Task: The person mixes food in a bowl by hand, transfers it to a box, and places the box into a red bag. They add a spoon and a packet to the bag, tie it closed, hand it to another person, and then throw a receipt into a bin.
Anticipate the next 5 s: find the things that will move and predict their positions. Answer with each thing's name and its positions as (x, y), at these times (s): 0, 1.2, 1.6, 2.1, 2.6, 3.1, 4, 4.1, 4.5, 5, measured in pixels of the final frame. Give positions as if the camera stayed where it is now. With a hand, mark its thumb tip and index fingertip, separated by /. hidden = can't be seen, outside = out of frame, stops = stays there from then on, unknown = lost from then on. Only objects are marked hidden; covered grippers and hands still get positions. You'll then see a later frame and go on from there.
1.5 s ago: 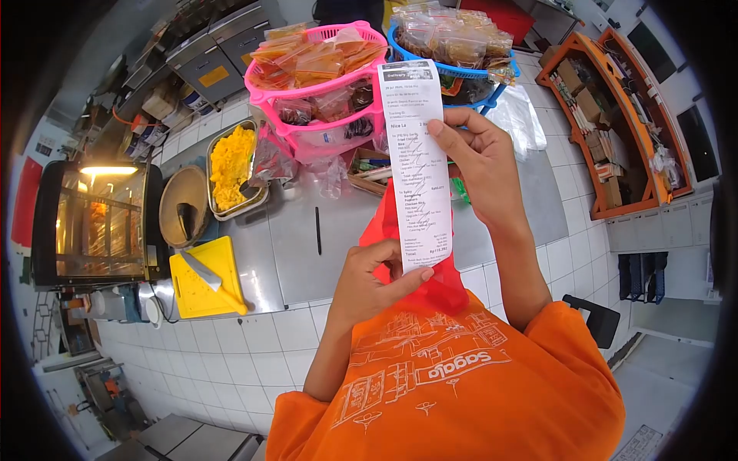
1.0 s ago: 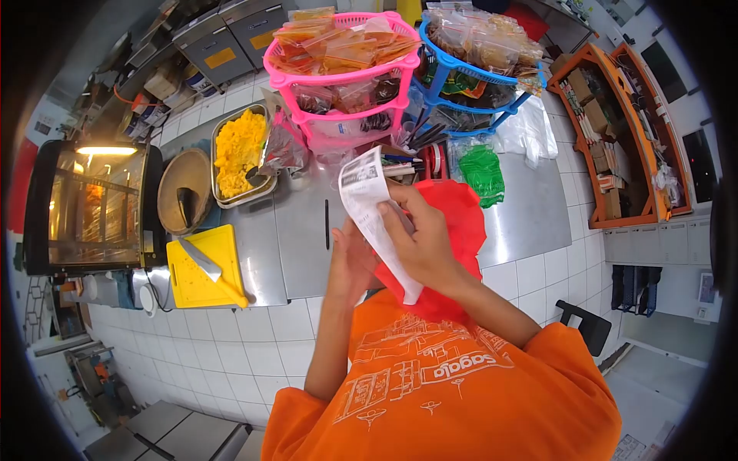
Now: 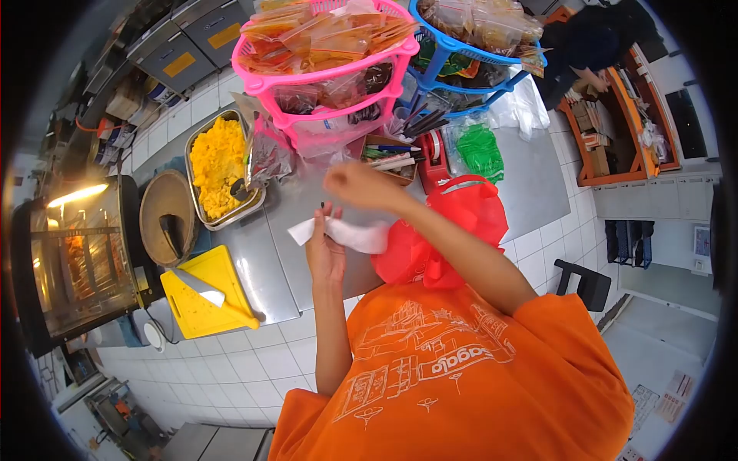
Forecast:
white paper receipt: (340, 234) (354, 197) (351, 192) (378, 157) (435, 204) (418, 222) (548, 168) (524, 159) (496, 158) (499, 151)
red tote bag: (450, 236) (450, 236) (450, 236) (450, 236) (448, 253) (448, 238) (423, 247) stops
black plastic spoon: hidden hidden hidden (542, 202) hidden hidden (440, 234) stops
clear pack of black spoons: hidden (367, 152) (363, 150) (371, 123) stops
green plastic packet: (480, 152) (480, 152) (480, 152) (480, 152) (480, 152) (480, 152) (480, 152) (480, 152) (495, 172) (462, 162)
left hand: (313, 213)/(321, 206) (366, 155)/(361, 147) (368, 147)/(358, 141) (359, 111)/(361, 113) (450, 220)/(429, 201) (442, 224)/(427, 211) (547, 169)/(530, 151) (527, 172)/(512, 159) (508, 166)/(485, 154) (495, 158)/(492, 140)
right hand: (335, 183)/(334, 175) (376, 134)/(378, 139) (383, 121)/(374, 136) (536, 222)/(529, 186) (465, 250)/(467, 250) (459, 220)/(457, 215) (478, 137)/(476, 129) (481, 149)/(480, 137) (499, 141)/(498, 140) (514, 132)/(511, 135)

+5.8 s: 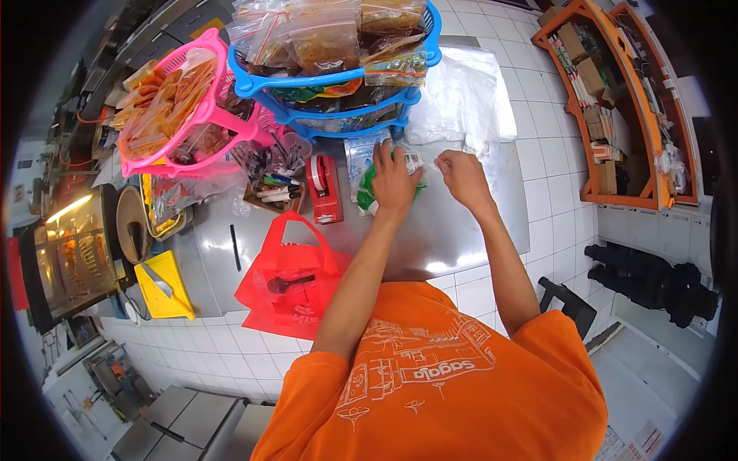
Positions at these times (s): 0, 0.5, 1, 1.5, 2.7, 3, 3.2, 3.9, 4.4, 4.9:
white paper receipt: (412, 165) (323, 226) (221, 306) (210, 302) (259, 361) (253, 352) (249, 352) (213, 345) (245, 291) (292, 285)
red tote bag: (291, 286) (291, 286) (293, 296) (328, 279) (306, 280) (301, 292) (295, 298) (309, 315) (275, 340) (284, 311)
black plastic spoon: (288, 282) (288, 282) (280, 288) (272, 293) (294, 288) (295, 296) (296, 301) (298, 320) hidden hidden
green plastic packet: (378, 187) (360, 187) (377, 187) stops
clear plastic glove: (436, 164) (453, 159) (248, 313) hidden (313, 289) (288, 282) (276, 289) hidden hidden hidden
left hand: (418, 169)/(403, 148) (413, 166)/(405, 139) (230, 311)/(212, 297) (216, 309)/(200, 295) (258, 369)/(251, 356) (259, 365)/(247, 346) (259, 366)/(245, 348) (184, 331)/(186, 306) (240, 318)/(220, 298) (224, 315)/(215, 307)
right hand: (439, 161)/(440, 155) (488, 149)/(487, 144) (280, 337)/(276, 332) (289, 274)/(298, 269) (302, 264)/(307, 257) (299, 270)/(298, 257) (286, 282)/(282, 270) (279, 286)/(282, 282) (257, 316)/(255, 298) (289, 285)/(294, 270)

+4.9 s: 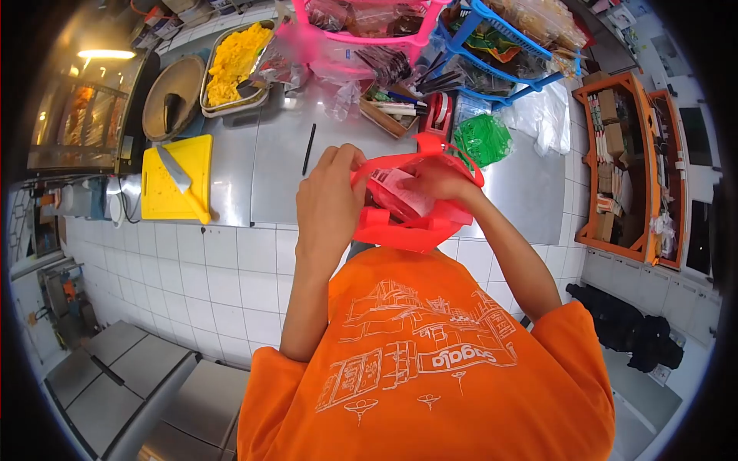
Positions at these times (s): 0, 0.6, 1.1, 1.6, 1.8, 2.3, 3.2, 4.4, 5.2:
red tote bag: (415, 202) (417, 210) (418, 208) (413, 210) (426, 206) (459, 183) (415, 188) (400, 161) (389, 151)
left hand: (356, 177)/(355, 159) (359, 180)/(358, 163) (364, 182)/(361, 165) (382, 266)/(373, 244) (397, 258)/(400, 242) (444, 139)/(412, 104) (430, 213)/(424, 189) (366, 142)/(370, 147) (379, 150)/(367, 132)
right hand: (403, 187)/(402, 178) (409, 206)/(401, 197) (409, 204)/(402, 198) (455, 152)/(464, 136) (445, 142)/(440, 146) (452, 187)/(433, 137) (382, 174)/(388, 168) (414, 87)/(415, 86) (349, 163)/(340, 162)

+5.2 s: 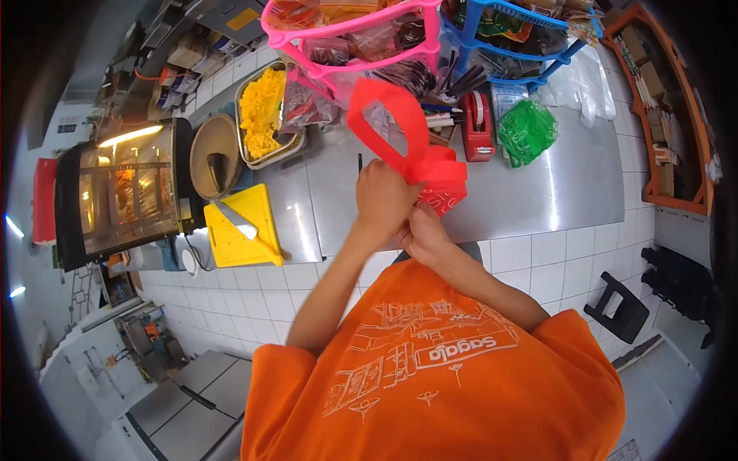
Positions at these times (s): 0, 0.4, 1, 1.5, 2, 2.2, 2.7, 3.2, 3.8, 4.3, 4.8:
red tote bag: (432, 179) (420, 187) (417, 184) (410, 196) (403, 204) (405, 204) (404, 204) (405, 206) stops
thin white zip tie: hidden (377, 166) (407, 201) (415, 193) (422, 186) (422, 184) (413, 182) (416, 189) (419, 186) (419, 187) hidden
left hand: (422, 180)/(406, 164) (403, 198)/(399, 180) (400, 180)/(404, 173) (409, 181)/(415, 171) (411, 179)/(418, 165) (409, 176)/(415, 165) (409, 175)/(412, 163) (407, 183)/(409, 170) (411, 182)/(410, 167) (413, 182)/(412, 166) (414, 188)/(405, 175)
right hand: (397, 198)/(389, 198) (410, 191)/(396, 182) (410, 207)/(415, 196) (422, 187)/(422, 174) (427, 173)/(423, 175) (427, 175)/(425, 175) (420, 180)/(420, 169) (422, 187)/(422, 177) (423, 180)/(420, 173) (425, 180)/(422, 171) (422, 186)/(420, 173)

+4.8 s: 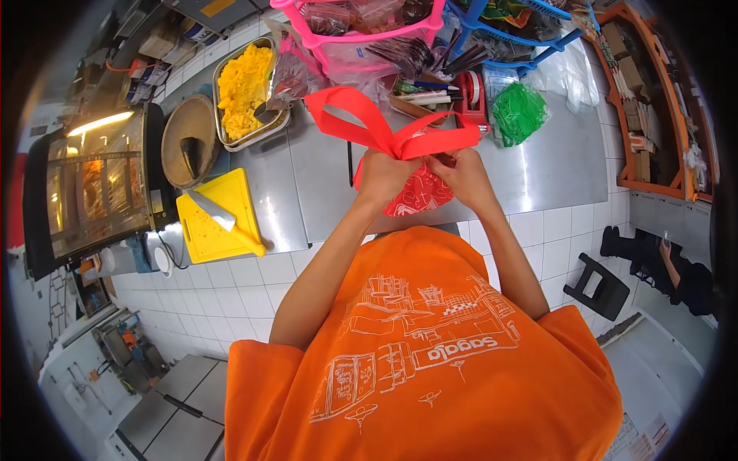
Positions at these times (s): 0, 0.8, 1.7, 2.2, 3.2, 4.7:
red tote bag: (415, 182) (416, 181) (416, 180) (422, 180) (429, 171) (438, 169)
left hand: (419, 162)/(409, 148) (437, 162)/(432, 143) (438, 160)/(439, 138) (435, 155)/(421, 151) (444, 178)/(430, 152) (448, 171)/(432, 138)
right hand: (428, 159)/(425, 146) (435, 165)/(431, 149) (443, 168)/(436, 152) (433, 169)/(430, 160) (448, 167)/(442, 156) (460, 152)/(451, 139)

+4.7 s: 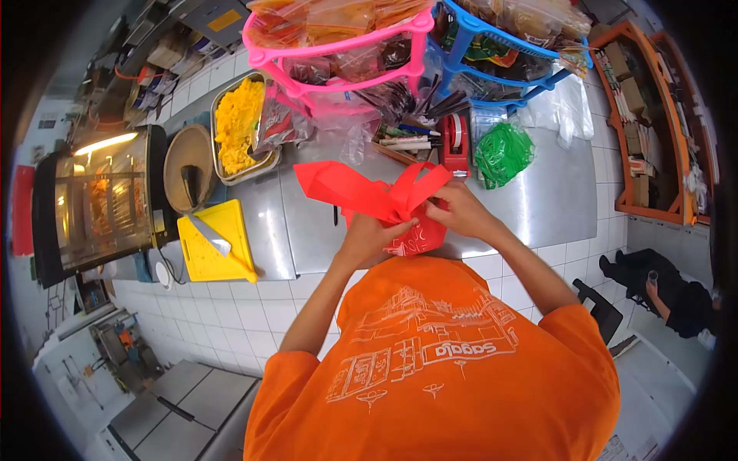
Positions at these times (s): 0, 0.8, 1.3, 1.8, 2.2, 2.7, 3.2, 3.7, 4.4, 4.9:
red tote bag: (406, 225) (437, 234) (628, 285) (669, 259) (685, 237) hidden hidden hidden hidden hidden
left hand: (415, 227)/(402, 193) (402, 248)/(360, 224) (563, 269)/(567, 247) (650, 236)/(649, 246) (670, 220)/(661, 229) (703, 181)/(700, 185) unknown
right hand: (427, 209)/(420, 195) (405, 216)/(395, 202) (663, 366)/(679, 324) (696, 263)/(693, 265) (712, 238)/(708, 239) unknown

